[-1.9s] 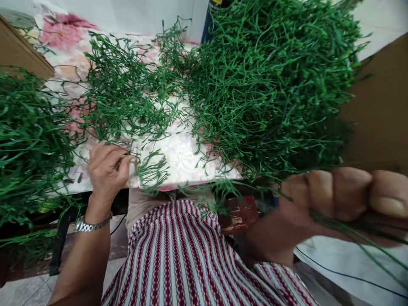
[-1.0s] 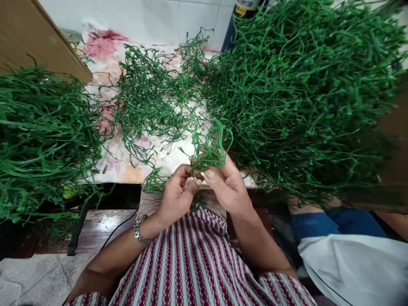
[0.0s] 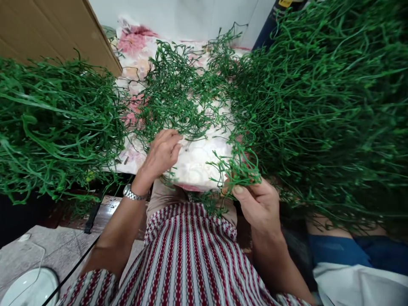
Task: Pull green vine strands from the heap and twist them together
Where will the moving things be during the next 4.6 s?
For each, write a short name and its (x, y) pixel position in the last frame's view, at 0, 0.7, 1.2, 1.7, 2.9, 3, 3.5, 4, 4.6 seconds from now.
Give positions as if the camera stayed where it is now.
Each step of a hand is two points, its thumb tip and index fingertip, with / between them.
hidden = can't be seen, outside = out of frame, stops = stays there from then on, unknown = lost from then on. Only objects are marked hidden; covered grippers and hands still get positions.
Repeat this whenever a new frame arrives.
small bunch of green vine strands: (241, 172) (222, 170) (219, 181) (214, 184) (210, 183) (210, 187) (212, 188) (209, 192) (211, 193)
left hand: (179, 144)/(184, 140) (211, 185)/(214, 185) (206, 185)/(213, 178) (204, 187)/(209, 190) (203, 183)/(207, 186) (202, 184)/(206, 185) (209, 191)/(212, 188) (204, 189)/(205, 195) (207, 191)/(210, 194)
right hand: (233, 186)/(229, 179) (214, 182)/(217, 176) (211, 190)/(213, 195) (207, 197)/(214, 205) (214, 189)/(214, 187) (216, 189)/(216, 187) (215, 190)/(215, 185) (211, 195)/(212, 193) (212, 195)/(211, 192)

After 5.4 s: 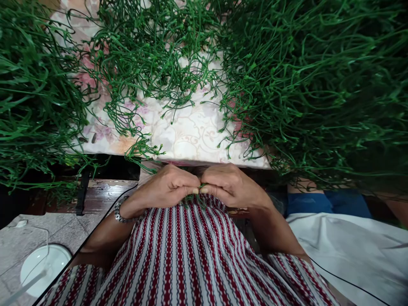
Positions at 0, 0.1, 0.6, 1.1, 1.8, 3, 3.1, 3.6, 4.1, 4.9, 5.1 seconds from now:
small bunch of green vine strands: (198, 191) (197, 195) (198, 179) (195, 172) (197, 175) (191, 201) (190, 203) (193, 174) (191, 173) (189, 184) (190, 187)
left hand: (199, 186)/(186, 197) (200, 194)/(188, 202) (197, 175)/(202, 177) (190, 176)/(197, 170) (190, 174)/(195, 178) (197, 195)/(182, 202) (194, 199)/(179, 205) (195, 169)/(192, 176) (190, 161)/(190, 167) (194, 168)/(195, 169) (191, 166)/(193, 168)
right hand: (201, 188)/(210, 192) (201, 192)/(206, 195) (215, 177)/(209, 168) (199, 175)/(200, 167) (201, 176)/(198, 174) (197, 192)/(199, 199) (200, 192)/(201, 200) (217, 166)/(210, 162) (198, 172)/(193, 165) (190, 179)/(190, 182) (193, 178)/(195, 184)

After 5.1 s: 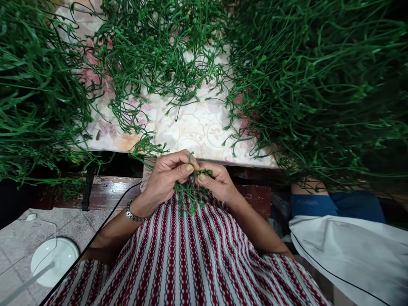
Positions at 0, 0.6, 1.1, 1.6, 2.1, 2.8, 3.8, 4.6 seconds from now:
small bunch of green vine strands: (194, 186) (197, 191) (207, 176) (198, 175) (205, 168) (212, 167) (210, 168) (203, 196)
left hand: (196, 165)/(198, 166) (185, 157)/(185, 162) (202, 164)/(197, 171) (196, 162)/(195, 168) (202, 155)/(201, 154) (199, 146)/(200, 130) (210, 173)/(206, 171) (204, 203)/(189, 208)
right hand: (198, 176)/(199, 183) (202, 177)/(201, 183) (222, 174)/(213, 173) (289, 149)/(277, 157) (236, 164)/(233, 164) (211, 167)/(211, 166) (207, 172)/(206, 168) (203, 199)/(215, 200)

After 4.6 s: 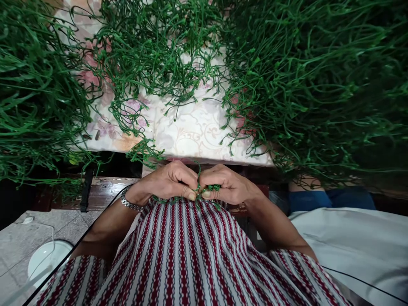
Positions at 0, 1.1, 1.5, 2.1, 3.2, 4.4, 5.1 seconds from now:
small bunch of green vine strands: (201, 193) (202, 170) (200, 196) (199, 172) (199, 175) (202, 177) (202, 176)
left hand: (202, 199)/(188, 205) (197, 167)/(194, 176) (201, 197)/(193, 205) (197, 159)/(195, 166) (197, 175)/(194, 178) (198, 177)/(193, 182) (201, 167)/(194, 168)
right hand: (202, 196)/(212, 197) (197, 171)/(193, 168) (203, 200)/(203, 204) (214, 161)/(207, 164) (203, 176)/(196, 174) (205, 173)/(205, 177) (192, 182)/(192, 178)

